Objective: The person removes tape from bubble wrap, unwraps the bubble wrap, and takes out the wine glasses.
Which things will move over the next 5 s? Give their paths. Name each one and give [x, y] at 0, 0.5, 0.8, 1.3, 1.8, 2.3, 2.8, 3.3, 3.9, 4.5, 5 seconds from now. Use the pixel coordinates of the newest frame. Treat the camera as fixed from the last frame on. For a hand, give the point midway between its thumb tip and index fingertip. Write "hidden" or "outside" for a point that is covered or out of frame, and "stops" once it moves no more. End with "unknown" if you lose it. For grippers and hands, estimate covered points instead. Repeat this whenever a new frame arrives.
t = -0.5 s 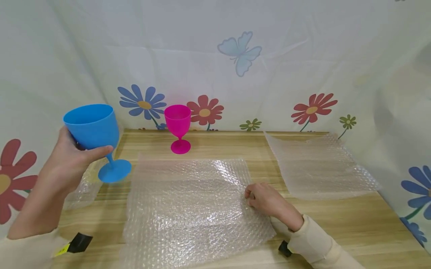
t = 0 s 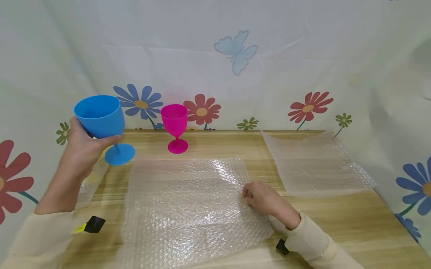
blue plastic wine glass: [106, 127] [112, 125] [116, 125] [125, 128] [128, 131] [128, 131] hidden hidden hidden hidden [128, 131]
clear bubble wrap sheet: [190, 209] [189, 209] [190, 209] [190, 209] [190, 209] [191, 209] [215, 194] [238, 183] [274, 153] [297, 148] [318, 151]
left hand: [102, 122] [108, 121] [112, 123] [120, 125] [123, 129] [124, 129] unknown
right hand: [242, 197] [242, 197] [242, 197] [241, 198] [241, 198] [243, 195] [254, 175] [278, 158] [321, 134] [346, 130] [361, 138]

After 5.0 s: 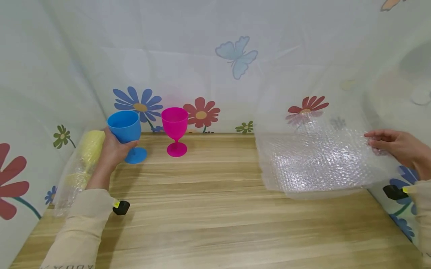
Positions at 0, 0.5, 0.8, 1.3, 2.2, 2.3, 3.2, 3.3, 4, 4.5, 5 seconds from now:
clear bubble wrap sheet: [315, 153] [321, 164] [319, 166] [317, 166] [312, 166] stops
bubble-wrapped yellow wine glass: [84, 164] [84, 164] [84, 164] [84, 164] [84, 164] [84, 164] [84, 164] [84, 164] [94, 162] [93, 163] [92, 165]
right hand: [356, 140] [352, 153] [349, 155] [345, 157] [340, 161] [339, 162] [332, 168] stops

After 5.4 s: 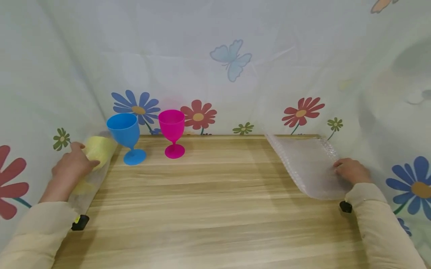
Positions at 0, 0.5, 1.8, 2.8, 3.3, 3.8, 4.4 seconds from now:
bubble-wrapped yellow wine glass: [92, 168] [94, 174] [127, 204] [183, 196] [195, 192] [201, 190] [200, 189]
left hand: [87, 156] [91, 160] [124, 186] [177, 183] [187, 178] [190, 176] [190, 176]

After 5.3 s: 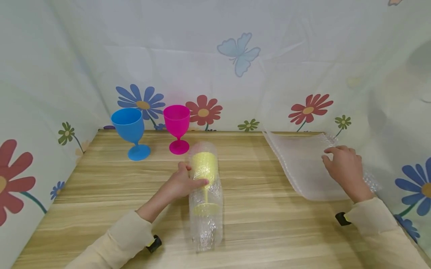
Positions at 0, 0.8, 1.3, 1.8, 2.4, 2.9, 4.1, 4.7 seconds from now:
bubble-wrapped yellow wine glass: [205, 187] [205, 187] [205, 187] [205, 187] [205, 188] [211, 188] [217, 185] [217, 185]
left hand: [194, 173] [194, 174] [194, 174] [194, 174] [194, 174] [195, 174] [199, 170] [206, 180]
right hand: [317, 155] [270, 161] [236, 178] [215, 190] [208, 192] [212, 193] [217, 192] [220, 186]

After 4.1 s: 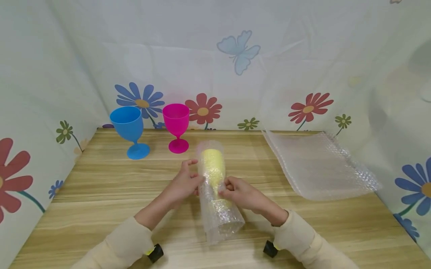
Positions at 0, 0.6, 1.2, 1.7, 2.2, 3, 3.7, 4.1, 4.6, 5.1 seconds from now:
left hand: [198, 169] [206, 180] [207, 174] [206, 176] [204, 175] [213, 180] [218, 180] [216, 176] [213, 175] [208, 174]

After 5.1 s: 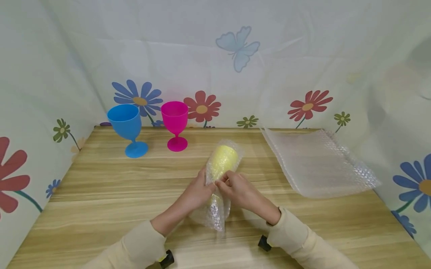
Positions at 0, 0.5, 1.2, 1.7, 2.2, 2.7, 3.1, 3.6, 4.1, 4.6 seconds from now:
left hand: [208, 173] [208, 176] [207, 177] [206, 175] [206, 175] [205, 175] [205, 176] [200, 172] [209, 165] [208, 162]

